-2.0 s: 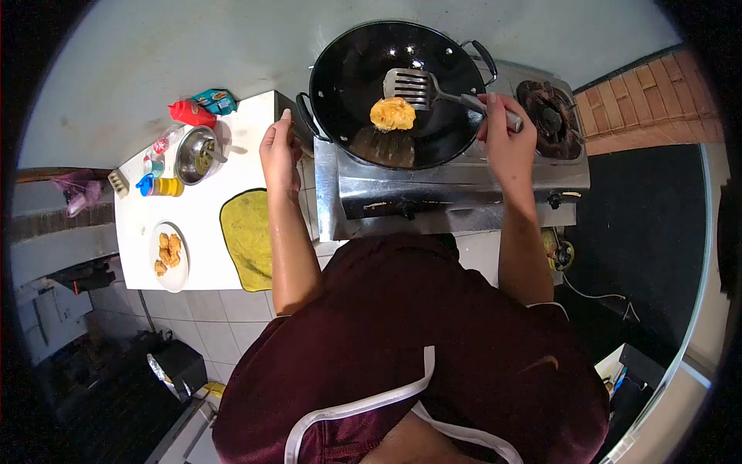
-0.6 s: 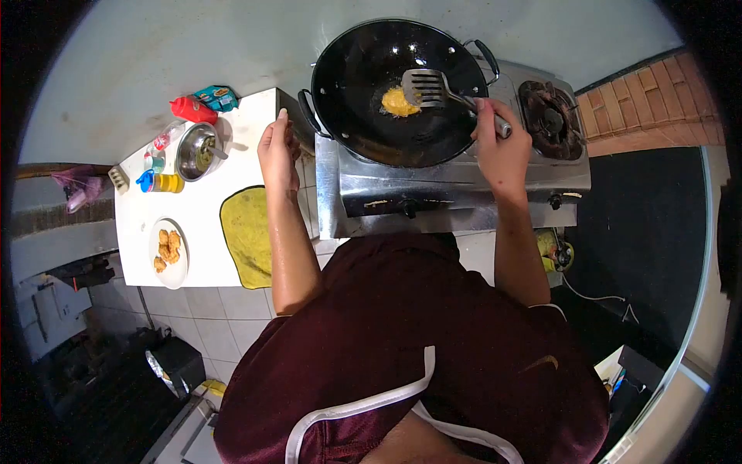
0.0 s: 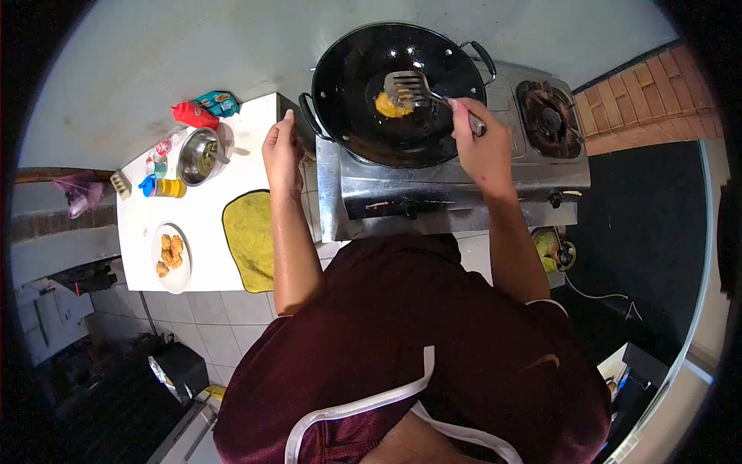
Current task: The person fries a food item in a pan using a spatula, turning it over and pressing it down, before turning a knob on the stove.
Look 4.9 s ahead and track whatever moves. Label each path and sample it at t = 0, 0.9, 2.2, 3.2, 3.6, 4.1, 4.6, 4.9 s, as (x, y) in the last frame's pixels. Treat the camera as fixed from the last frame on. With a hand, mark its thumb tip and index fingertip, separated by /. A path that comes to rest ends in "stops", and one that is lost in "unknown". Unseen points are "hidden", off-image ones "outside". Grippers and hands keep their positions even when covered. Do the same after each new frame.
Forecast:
slotted metal spatula: (430, 96) (432, 94) (453, 90) (454, 91) (457, 91) (452, 88) (458, 82) (442, 88)
golden fried fritter: (393, 104) (399, 104) (411, 100) (410, 93) (407, 90) (402, 92) (402, 92) (396, 100)
left hand: (289, 109)/(292, 126) (291, 111)/(295, 126) (300, 106)/(305, 117) (301, 103)/(305, 116) (302, 103)/(306, 116) (301, 104)/(306, 115) (302, 104)/(306, 119) (302, 104)/(304, 121)
right hand: (455, 104)/(455, 101) (454, 108)/(453, 103) (484, 124)/(479, 109) (483, 120)/(478, 113) (484, 119)/(481, 113) (474, 118)/(473, 111) (478, 97)/(476, 93) (468, 91)/(464, 91)

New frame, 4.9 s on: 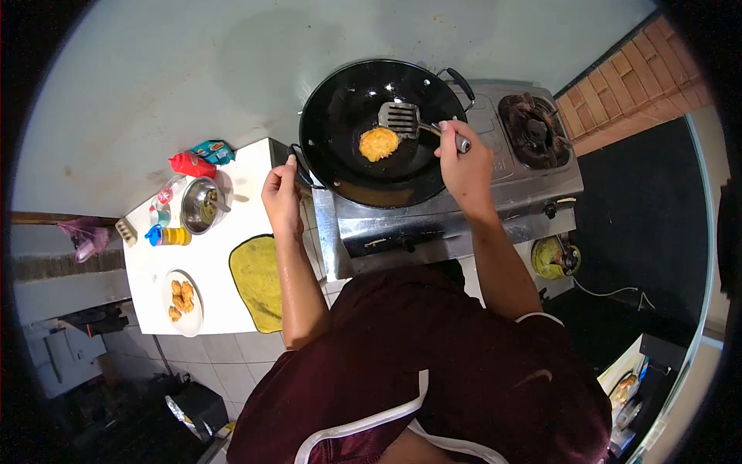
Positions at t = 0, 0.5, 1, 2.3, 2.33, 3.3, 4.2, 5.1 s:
slotted metal spatula: (421, 125) (435, 135) (435, 144) (405, 140) (404, 140) (404, 129) (410, 134) (436, 129)
golden fried fritter: (378, 144) (382, 151) (382, 158) (377, 149) (378, 148) (392, 143) (393, 140) (382, 143)
left hand: (290, 156)/(295, 172) (279, 155)/(294, 170) (272, 158)/(289, 170) (276, 165)/(287, 182) (275, 165)/(287, 183) (269, 167)/(280, 186) (272, 157)/(284, 175) (275, 162)/(286, 181)
right hand: (446, 124)/(443, 124) (480, 138)/(468, 140) (486, 149)/(472, 152) (431, 165)/(430, 155) (431, 165)/(431, 155) (429, 151)/(428, 141) (438, 152)/(435, 143) (455, 142)/(454, 137)

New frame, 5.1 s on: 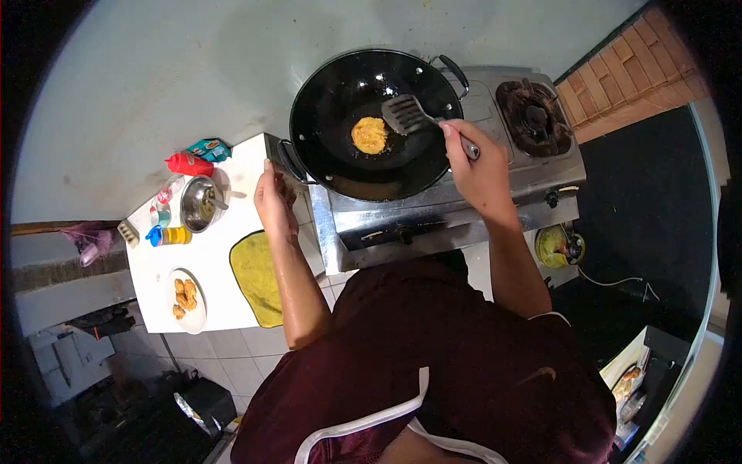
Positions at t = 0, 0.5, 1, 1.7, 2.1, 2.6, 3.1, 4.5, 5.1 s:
slotted metal spatula: (427, 118) (418, 109) (414, 115) (412, 120) (412, 122) (399, 131) (409, 120) stops
golden fried fritter: (370, 136) (374, 138) (377, 134) (369, 137) (362, 146) (368, 153) (370, 130) (384, 136) (371, 128)
right hand: (446, 131)/(446, 127) (440, 139)/(439, 129) (441, 139)/(438, 130) (437, 116)/(435, 115) (454, 122)/(444, 122) (453, 132)/(439, 134) (437, 124)/(435, 124) stops

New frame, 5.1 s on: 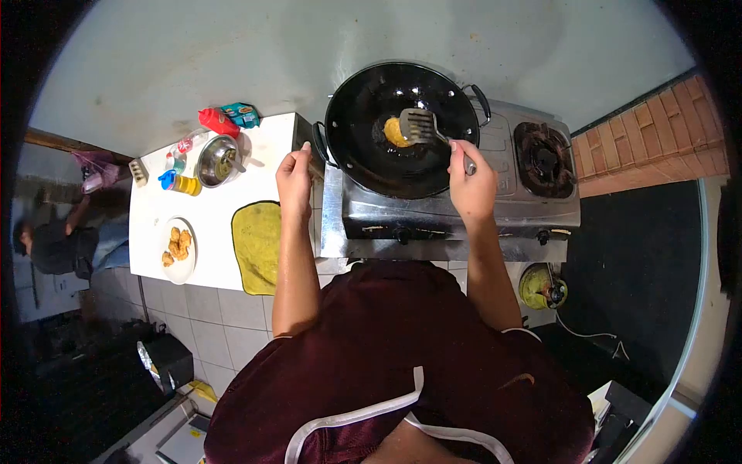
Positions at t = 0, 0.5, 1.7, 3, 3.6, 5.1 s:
slotted metal spatula: (437, 135) (435, 133) (431, 127) (432, 133) (448, 122) (419, 135)
left hand: (307, 141)/(308, 157) (306, 143)/(310, 160) (309, 145)/(313, 161) (303, 150)/(306, 169) (307, 168)/(312, 183) unknown
right hand: (455, 144)/(457, 139) (453, 146)/(452, 142) (447, 141)/(447, 137) (451, 145)/(451, 139) (467, 139)/(465, 132) (437, 155)/(442, 145)

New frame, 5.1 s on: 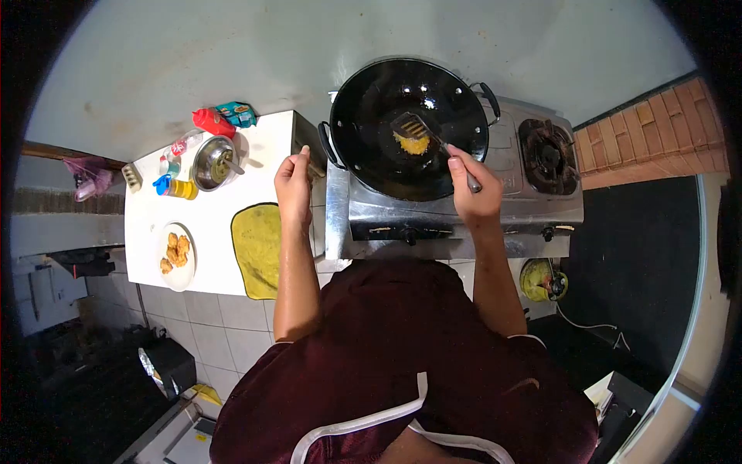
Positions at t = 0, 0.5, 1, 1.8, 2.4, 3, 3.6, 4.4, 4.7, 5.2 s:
slotted metal spatula: (432, 137) (441, 130) (444, 125) (443, 124) (444, 129) (449, 148) (445, 134) (445, 133) (448, 134) (439, 133)
golden fried fritter: (412, 139) (412, 134) (409, 131) (401, 140) (402, 149) (398, 158) (410, 141) (419, 138) (424, 143) (413, 140)
right hand: (451, 157)/(456, 147) (455, 156)/(462, 143) (461, 145)/(462, 138) (463, 142)/(462, 135) (474, 132)/(470, 130) (502, 159)/(488, 156) (466, 155)/(464, 148) (468, 152)/(467, 146) (469, 152)/(468, 144) (459, 155)/(459, 147)

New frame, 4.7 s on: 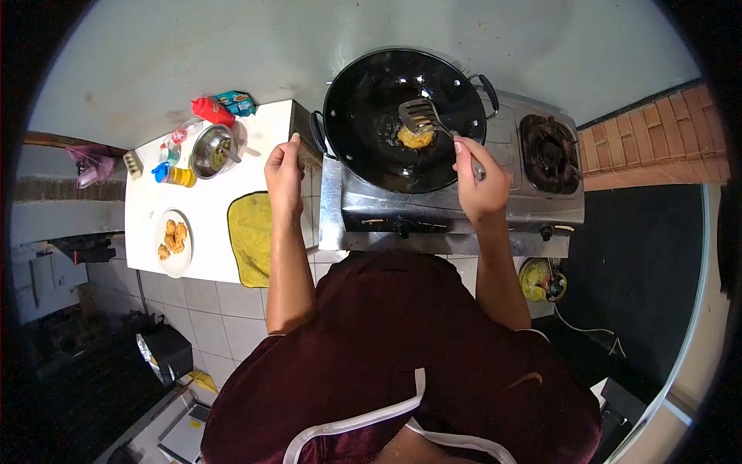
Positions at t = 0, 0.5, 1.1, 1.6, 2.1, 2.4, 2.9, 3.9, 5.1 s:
golden fried fritter: (415, 133) (404, 131) (403, 136) (408, 131) (409, 144) (406, 134) (404, 135) (404, 124) (390, 144)
left hand: (295, 134)/(299, 150) (293, 141)/(296, 157) (293, 152)/(298, 167) (297, 151)/(301, 168) (294, 145)/(297, 160) (297, 140)/(300, 156) (306, 124)/(305, 138) (311, 120)/(312, 135) (294, 133)/(297, 148)
right hand: (462, 144)/(461, 136) (451, 147)/(452, 139) (453, 140)/(453, 132) (447, 134)/(447, 128) (453, 138)/(453, 132) (453, 135)/(453, 131) (464, 150)/(462, 145) (468, 125)/(469, 126) (472, 133)/(465, 134)

